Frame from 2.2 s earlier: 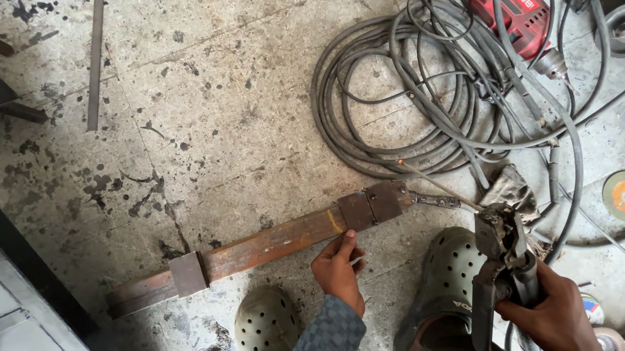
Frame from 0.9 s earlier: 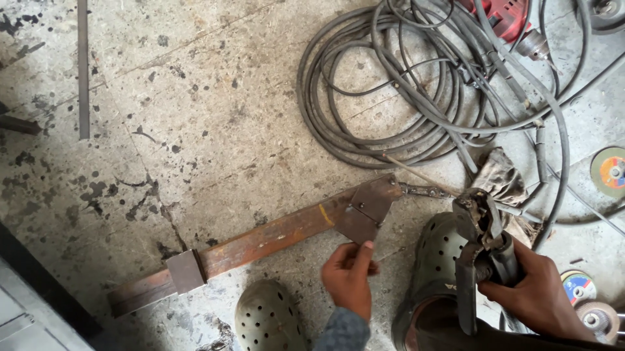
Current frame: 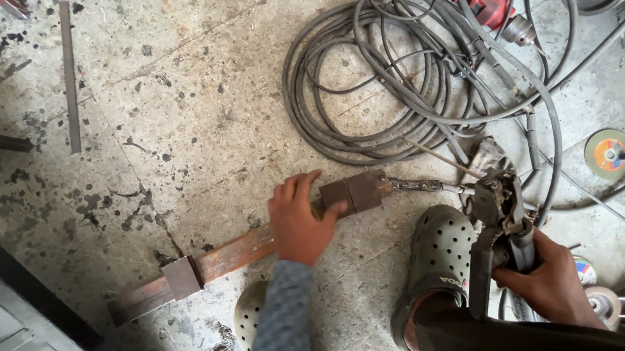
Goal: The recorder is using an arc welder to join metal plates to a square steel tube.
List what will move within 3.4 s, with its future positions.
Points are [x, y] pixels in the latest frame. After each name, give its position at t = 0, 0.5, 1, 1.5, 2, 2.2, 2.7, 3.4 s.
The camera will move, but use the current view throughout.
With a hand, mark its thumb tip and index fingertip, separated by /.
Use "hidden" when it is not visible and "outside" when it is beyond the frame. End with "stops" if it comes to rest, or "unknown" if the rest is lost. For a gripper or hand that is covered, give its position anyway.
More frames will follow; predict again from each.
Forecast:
black welding electrode holder with rod: [506, 226] [503, 224] [499, 226] [499, 227] [478, 238] [460, 258] [448, 252] [445, 254]
left hand: [352, 207]/[331, 186] [342, 232]/[320, 192] [353, 195]/[292, 168] [365, 198]/[282, 162] [339, 196]/[270, 171] [344, 203]/[278, 171] [376, 268]/[346, 239] [451, 298]/[429, 260]
right hand: [494, 271]/[506, 242] [493, 269]/[504, 243] [490, 269]/[501, 242] [490, 268]/[502, 238] [477, 271]/[488, 231] [461, 284]/[472, 233] [450, 282]/[458, 230] [455, 283]/[458, 230]

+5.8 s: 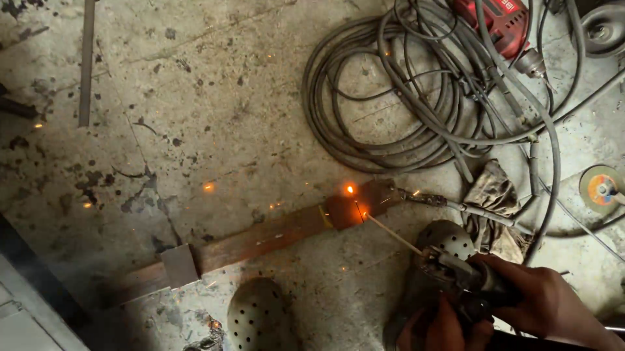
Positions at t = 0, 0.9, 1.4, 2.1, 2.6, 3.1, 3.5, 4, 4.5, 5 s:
pair of tack-welded metal plates: [357, 206] [357, 206] [357, 206] [357, 206] [363, 196] [362, 194] [380, 186] [367, 195] [364, 188] [355, 173]
black welding electrode holder with rod: [474, 280] [472, 260] [472, 260] [550, 235] [552, 238] [548, 236] [541, 237] [534, 239] [521, 239] [509, 244]
right hand: [489, 309]/[475, 256] [473, 282]/[472, 248] [475, 283]/[472, 249] [525, 280]/[537, 240] [528, 278]/[542, 245] [522, 278]/[535, 243] [516, 279]/[529, 242] [514, 284]/[524, 246] [507, 286]/[517, 249] [500, 286]/[516, 241]

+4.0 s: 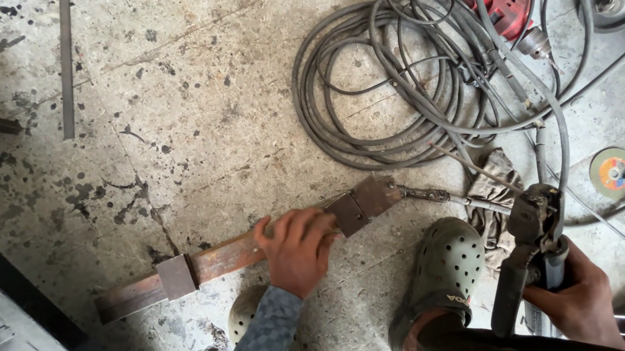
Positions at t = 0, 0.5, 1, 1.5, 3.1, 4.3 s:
pair of tack-welded metal plates: [357, 206] [355, 199] [343, 184] [346, 180] [344, 179] [255, 147]
black welding electrode holder with rod: [539, 239] [525, 238] [514, 243] [512, 247] [510, 249] [475, 144]
left hand: [336, 238]/[338, 228] [345, 225]/[322, 201] [352, 201]/[341, 211] [353, 198]/[344, 210] [351, 200]/[343, 213] [167, 230]/[144, 234]
right hand: [519, 287]/[529, 247] [512, 287]/[521, 248] [505, 288]/[520, 239] [502, 290]/[517, 242] [504, 292]/[518, 243] [494, 185]/[511, 138]

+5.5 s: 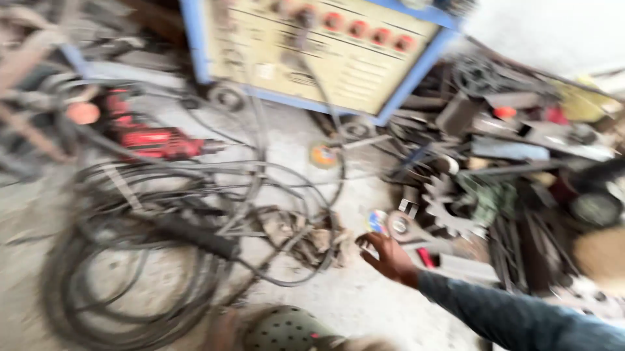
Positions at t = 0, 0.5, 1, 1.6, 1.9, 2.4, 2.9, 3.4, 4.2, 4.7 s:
steel chisel: [369, 251] [432, 237] [418, 219] outside outside outside outside outside [221, 345] [231, 349]
right hand: [363, 254]/[361, 242] [427, 239]/[426, 233] [413, 226]/[406, 221] outside outside outside outside outside [227, 348]/[208, 348] outside

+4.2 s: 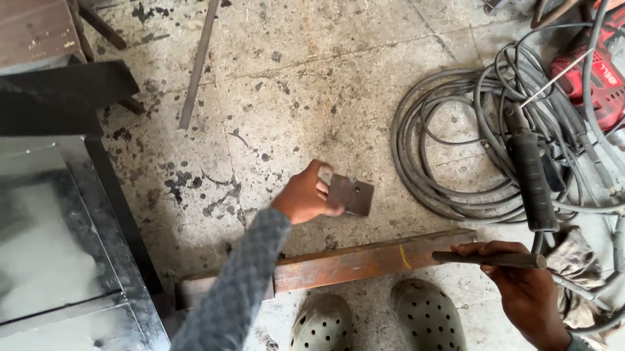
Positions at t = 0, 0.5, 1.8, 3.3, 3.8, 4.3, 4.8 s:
pair of tack-welded metal plates: [350, 196] [343, 214] [340, 212] [315, 191] [317, 190] [332, 216] [401, 252]
steel chisel: [488, 259] [481, 270] [447, 293] [446, 297] [445, 297] [528, 340] [508, 339]
left hand: [333, 213]/[333, 174] [347, 231]/[338, 236] [351, 229]/[342, 235] [322, 205]/[314, 210] [323, 206]/[316, 211] [323, 226]/[316, 230] [383, 281]/[380, 283]
right hand: [484, 265]/[481, 248] [476, 276]/[472, 258] [446, 298]/[439, 285] [441, 301]/[433, 282] [437, 303]/[428, 280] [504, 336]/[497, 314] [502, 346]/[505, 329]

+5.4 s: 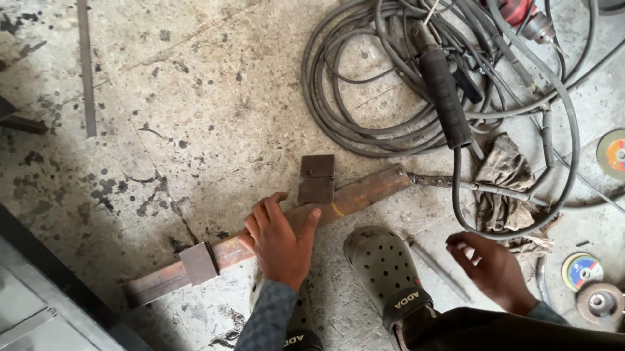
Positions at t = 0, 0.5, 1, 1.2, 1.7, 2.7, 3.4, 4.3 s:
pair of tack-welded metal plates: [316, 178] [319, 179] [312, 204] [308, 189] [295, 187] [326, 217] stops
black welding electrode holder with rod: [440, 88] [440, 88] [440, 88] [439, 83] [481, 124] [517, 151] hidden [473, 272]
left hand: [318, 211]/[280, 195] [319, 191]/[309, 193] [294, 236]/[285, 230] [288, 236]/[280, 224] [279, 204]/[258, 172] [300, 225]/[296, 219] [310, 263]/[314, 256] [455, 331]/[456, 329]
right hand: [453, 254]/[451, 246] [488, 175]/[490, 166] [468, 118]/[487, 105] [429, 102]/[463, 80] [477, 160]/[508, 127] [509, 191]/[551, 165] [604, 200]/[608, 174] [483, 306]/[494, 257]

